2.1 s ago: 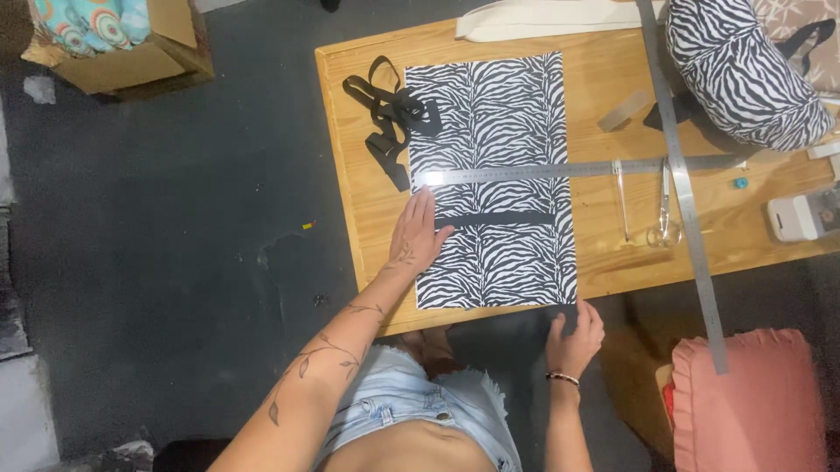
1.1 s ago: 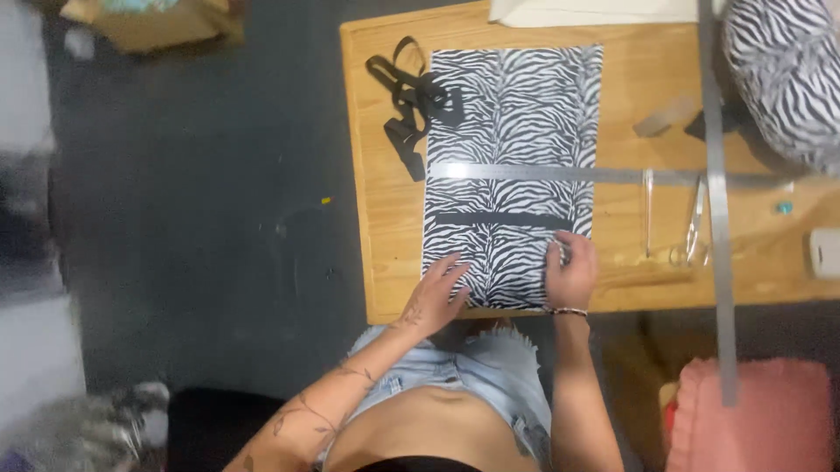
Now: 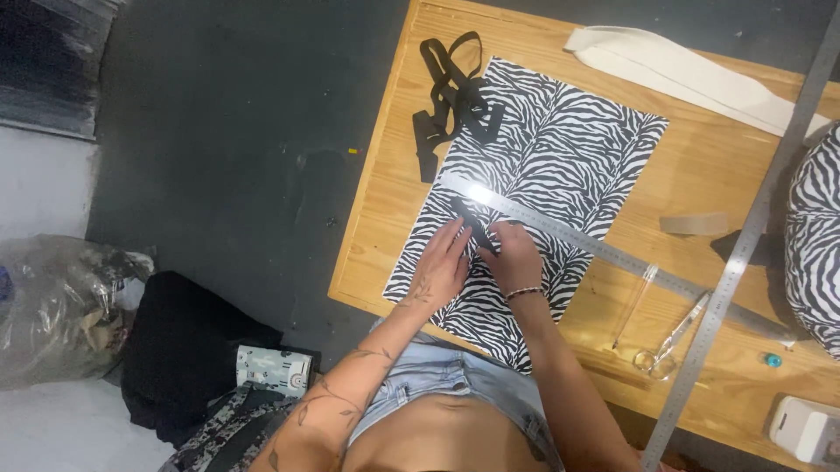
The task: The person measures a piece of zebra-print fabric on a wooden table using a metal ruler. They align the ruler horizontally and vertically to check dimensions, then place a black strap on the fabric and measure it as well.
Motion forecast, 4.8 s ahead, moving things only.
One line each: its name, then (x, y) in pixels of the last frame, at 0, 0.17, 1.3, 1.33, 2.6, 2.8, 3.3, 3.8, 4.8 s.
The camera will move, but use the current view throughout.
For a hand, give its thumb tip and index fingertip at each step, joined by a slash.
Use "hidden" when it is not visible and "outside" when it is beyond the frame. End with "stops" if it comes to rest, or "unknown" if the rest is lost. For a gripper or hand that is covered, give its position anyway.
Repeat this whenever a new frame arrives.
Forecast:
short black strap: (480, 233) (478, 234) (497, 218) (497, 218) (511, 223) (509, 221) (511, 223) (511, 224) (541, 242)
left hand: (465, 256)/(470, 228) (464, 246)/(469, 217) (485, 249)/(474, 211) (485, 248)/(474, 211) (498, 258)/(491, 220) stops
right hand: (482, 250)/(492, 231) (482, 252)/(490, 238) (512, 224)/(521, 223) (512, 224)/(521, 223) (527, 231)/(533, 227) (528, 230)/(535, 226) (528, 228)/(534, 225) (530, 230)/(536, 224) (594, 295)/(606, 293)

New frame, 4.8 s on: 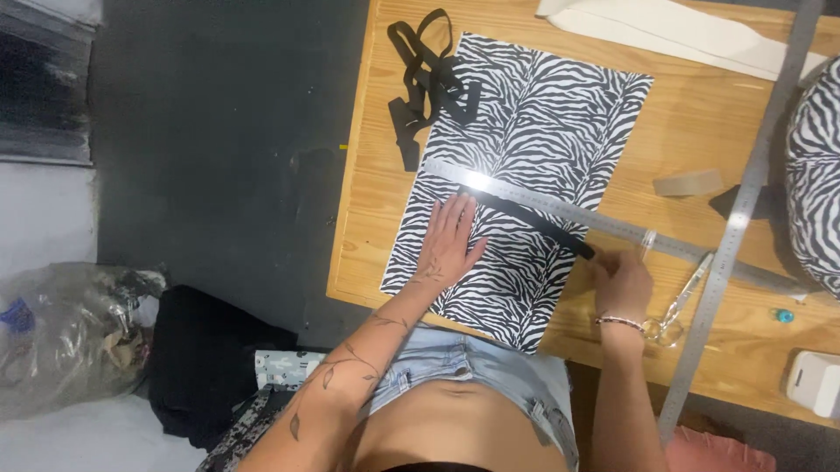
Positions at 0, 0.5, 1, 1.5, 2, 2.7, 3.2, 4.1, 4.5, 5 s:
short black strap: (530, 218) (526, 213) (511, 195) (514, 199) (514, 200) (517, 202) (515, 199) (518, 203) (520, 205) (518, 197)
left hand: (487, 237)/(475, 200) (458, 224)/(469, 196) (433, 199)/(451, 174) (429, 208)/(446, 188) (437, 201)/(449, 179) (455, 180)/(453, 179) (453, 177)/(452, 176) (453, 183)/(454, 178) (457, 188)/(459, 178) (453, 165)/(448, 175)
right hand: (593, 266)/(605, 262) (606, 266)/(602, 268) (465, 199)/(471, 195) (461, 201)/(463, 199) (459, 202)/(462, 201) (461, 202)/(464, 199) (463, 198)/(462, 195) (464, 200)/(466, 198) (467, 200)/(468, 198) (466, 191)/(467, 191)

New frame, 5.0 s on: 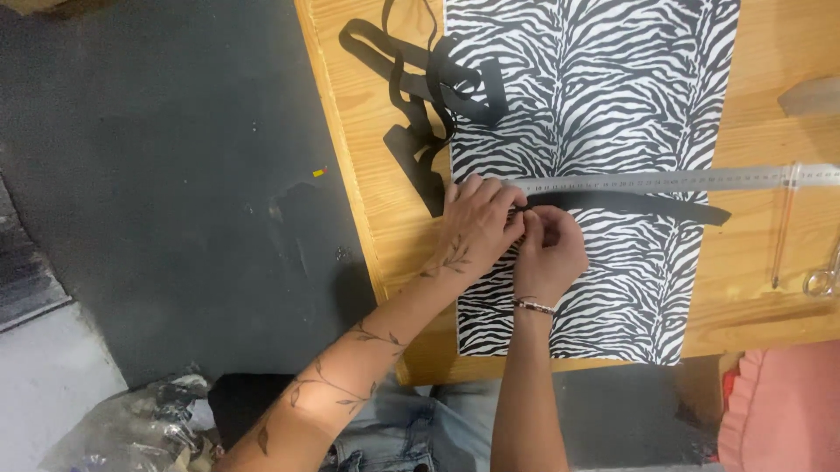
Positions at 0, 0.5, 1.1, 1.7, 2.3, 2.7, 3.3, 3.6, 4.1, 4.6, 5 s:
short black strap: (622, 202) (620, 204) (625, 196) (619, 189) (635, 190) (658, 194) (666, 207) (635, 209) (619, 209) (614, 206) (611, 208)
left hand: (515, 195)/(510, 207) (520, 215)/(518, 206) (520, 212)/(518, 203) (511, 235)/(523, 214) (548, 256)/(556, 218) (640, 215)/(632, 185) (687, 210)/(645, 237) (640, 205)/(610, 231) (619, 209)/(598, 228) (613, 202)/(593, 214) (628, 201)/(600, 206)
right hand: (531, 210)/(534, 211) (535, 218)/(534, 220) (535, 208)/(534, 213) (533, 240)/(549, 247) (667, 206)/(665, 188) (804, 225)/(815, 218) (793, 200)/(802, 193) (781, 210)/(782, 212) (755, 213)/(755, 216) (649, 208)/(651, 204) (645, 207)/(649, 202)

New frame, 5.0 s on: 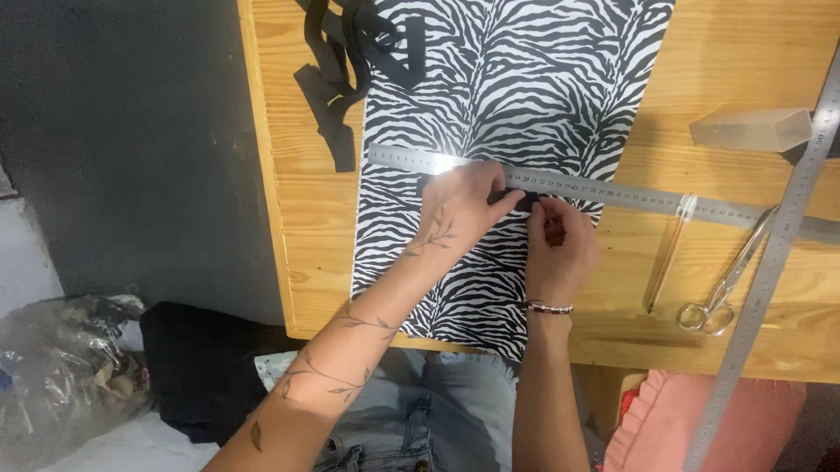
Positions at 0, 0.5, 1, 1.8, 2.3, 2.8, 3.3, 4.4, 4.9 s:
short black strap: (505, 199) (503, 198) (498, 196) (518, 198) (523, 199) (527, 201) stops
left hand: (518, 195)/(494, 195) (524, 181)/(491, 196) (524, 179)/(488, 192) (536, 189)/(497, 188) (532, 198)/(502, 192) (533, 196)/(511, 186) (534, 175)/(508, 178) (527, 170)/(507, 178) (533, 178)/(509, 177)
right hand: (539, 206)/(542, 202) (546, 222)/(546, 218) (526, 221)/(528, 217) (523, 220)/(524, 216) (519, 225)/(523, 219) (520, 224)/(523, 218) (523, 216)/(524, 214) (534, 206)/(534, 203) (520, 208)/(544, 218)

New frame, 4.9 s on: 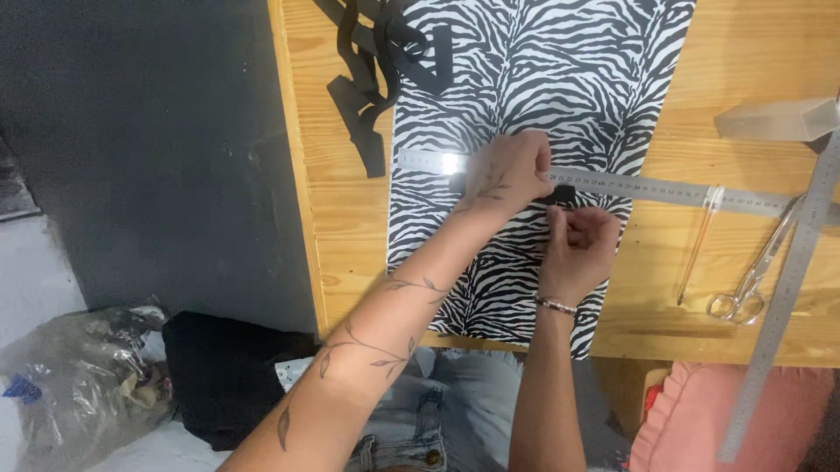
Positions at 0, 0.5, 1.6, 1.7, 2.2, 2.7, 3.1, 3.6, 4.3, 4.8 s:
short black strap: (558, 194) (547, 196) (506, 199) stops
left hand: (560, 176)/(536, 175) (552, 168)/(558, 164) (457, 252)/(457, 204) (452, 253)/(462, 207) (428, 259)/(433, 234) (438, 214)/(439, 205) (451, 192)/(456, 183) (443, 196)/(448, 183) (439, 191)/(443, 181) (438, 191)/(443, 184)
right hand: (549, 205)/(574, 214) (550, 222)/(567, 198) (476, 245)/(482, 227) (476, 252)/(478, 237) (506, 278)/(506, 269) (459, 223)/(470, 219) (457, 198)/(468, 204) (462, 217)/(464, 221) (466, 222)/(468, 212) (466, 212)/(467, 206)

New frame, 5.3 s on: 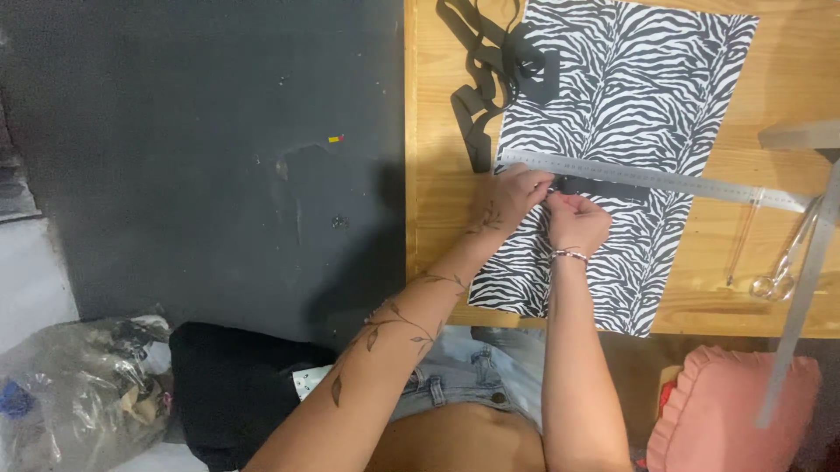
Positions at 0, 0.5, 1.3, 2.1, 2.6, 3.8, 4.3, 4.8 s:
left hand: (547, 185)/(551, 178) (546, 188)/(552, 179) (547, 186)/(552, 177) (541, 184)/(560, 163) (538, 187)/(556, 171) stops

